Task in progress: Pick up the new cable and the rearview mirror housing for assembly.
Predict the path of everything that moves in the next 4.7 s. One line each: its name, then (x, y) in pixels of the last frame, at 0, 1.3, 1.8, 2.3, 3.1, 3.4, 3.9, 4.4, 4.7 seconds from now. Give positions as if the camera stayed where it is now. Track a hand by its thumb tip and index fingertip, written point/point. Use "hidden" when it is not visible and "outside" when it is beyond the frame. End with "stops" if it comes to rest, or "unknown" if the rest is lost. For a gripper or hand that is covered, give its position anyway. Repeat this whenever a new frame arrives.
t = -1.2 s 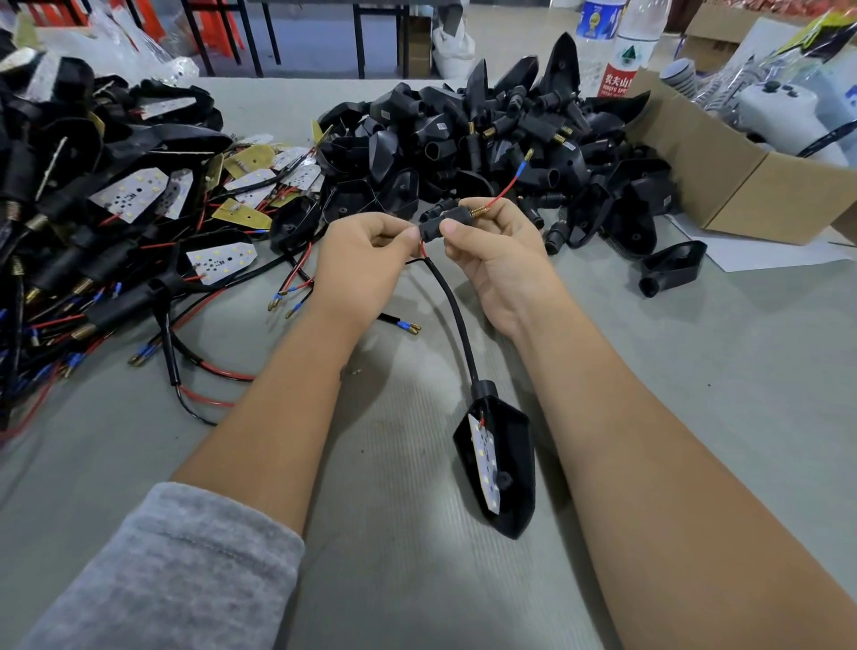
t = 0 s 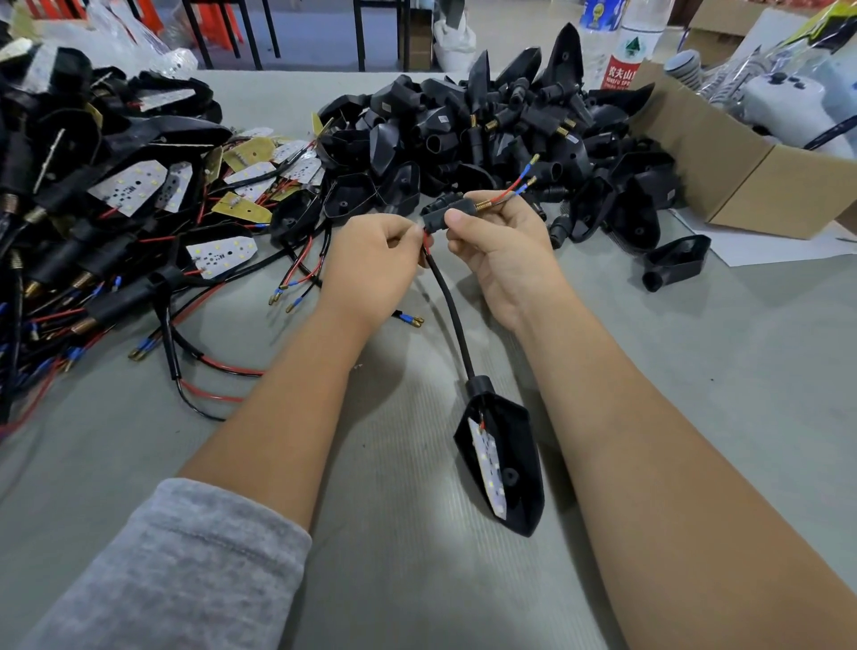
black mirror light housing with LED board, stem and cable: (499, 453) (395, 411) (395, 380) (393, 330) (397, 303) (397, 302) (437, 251) (427, 236) (428, 249)
left hand: (414, 225)/(432, 249) (417, 208)/(441, 231) (416, 211)/(429, 263) (417, 217)/(424, 267) (384, 187)/(419, 222) (365, 181)/(390, 193) (449, 277)/(429, 247) (411, 218)/(416, 233) (407, 249)/(396, 270)
right hand: (447, 219)/(466, 200) (538, 191)/(507, 199) (544, 185)/(520, 198) (496, 184)/(475, 197) (424, 228)/(425, 209) (413, 257)/(417, 206) (479, 215)/(504, 197) (465, 209)/(487, 194) (488, 195)/(490, 195)

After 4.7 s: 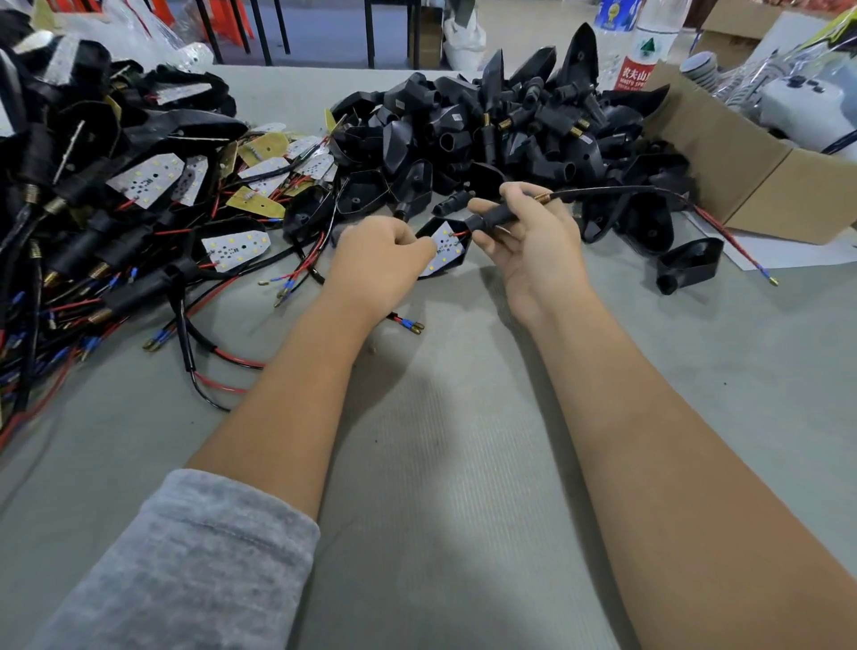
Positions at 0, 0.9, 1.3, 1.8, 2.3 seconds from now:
black mirror light housing with LED board, stem and cable: (441, 247) (394, 208) (348, 178) (126, 74) outside
left hand: (420, 247)/(409, 267) (383, 201)/(383, 186) (340, 165)/(338, 173) (131, 70)/(130, 70) outside
right hand: (503, 194)/(505, 193) (539, 185)/(534, 197) (506, 192)/(494, 202) (215, 272)/(198, 265) outside

